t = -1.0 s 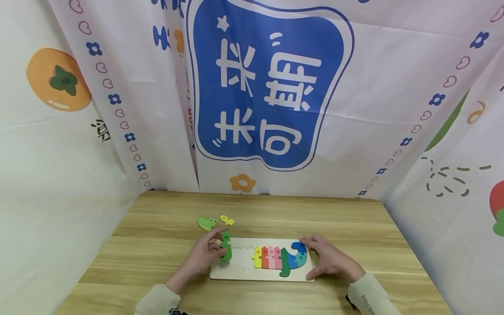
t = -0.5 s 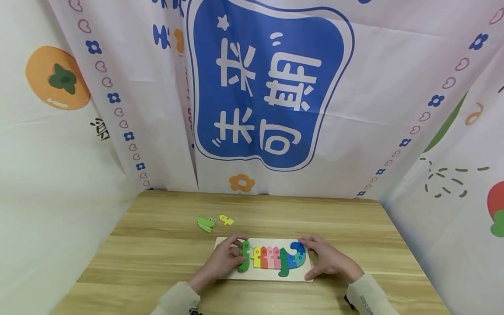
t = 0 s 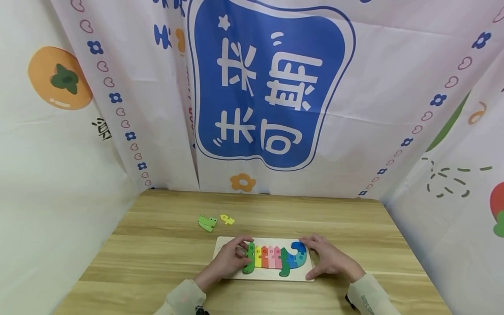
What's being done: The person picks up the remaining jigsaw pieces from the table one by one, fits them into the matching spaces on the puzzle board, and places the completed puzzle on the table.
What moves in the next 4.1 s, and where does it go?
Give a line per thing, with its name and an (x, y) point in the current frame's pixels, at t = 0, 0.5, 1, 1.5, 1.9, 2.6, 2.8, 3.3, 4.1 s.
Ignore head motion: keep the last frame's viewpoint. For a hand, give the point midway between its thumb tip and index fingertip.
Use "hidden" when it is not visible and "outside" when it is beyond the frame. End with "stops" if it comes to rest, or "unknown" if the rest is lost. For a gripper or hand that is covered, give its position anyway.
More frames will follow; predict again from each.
left hand: (246, 251) (246, 253) (246, 254) (246, 255) (246, 256) (247, 256) (244, 247) (220, 216) (226, 224)

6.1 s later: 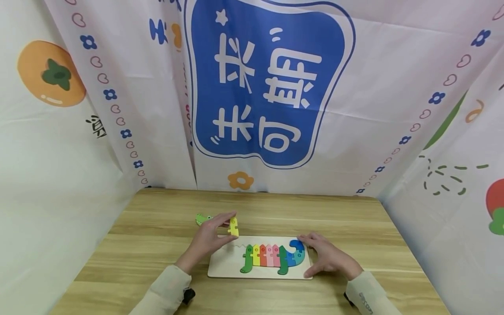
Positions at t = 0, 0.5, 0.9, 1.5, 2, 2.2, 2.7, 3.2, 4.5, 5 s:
small yellow puzzle piece: (234, 227) (236, 233) (237, 241) (240, 252) stops
light green crocodile head puzzle piece: (203, 220) (203, 220) (203, 220) (203, 220) (203, 220) (203, 220) (203, 220) (203, 220) (206, 223) (207, 230)
left hand: (229, 226) (231, 231) (234, 239) (238, 249) (240, 252) (240, 252) (240, 253) (240, 253) (196, 225) (199, 233)

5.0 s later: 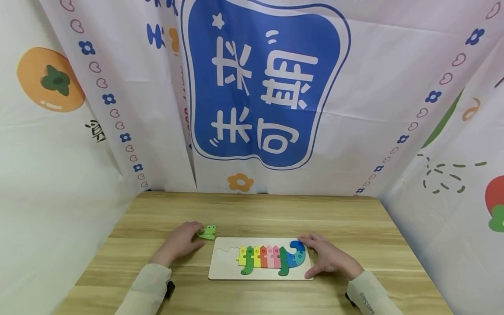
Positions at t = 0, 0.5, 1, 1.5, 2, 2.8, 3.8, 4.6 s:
light green crocodile head puzzle piece: (207, 232) (206, 234) (208, 231) (217, 233) (221, 239) (226, 252) (231, 256) (231, 256)
left hand: (199, 235) (201, 232) (201, 229) (211, 231) (214, 238) (221, 251) (227, 255) (227, 254)

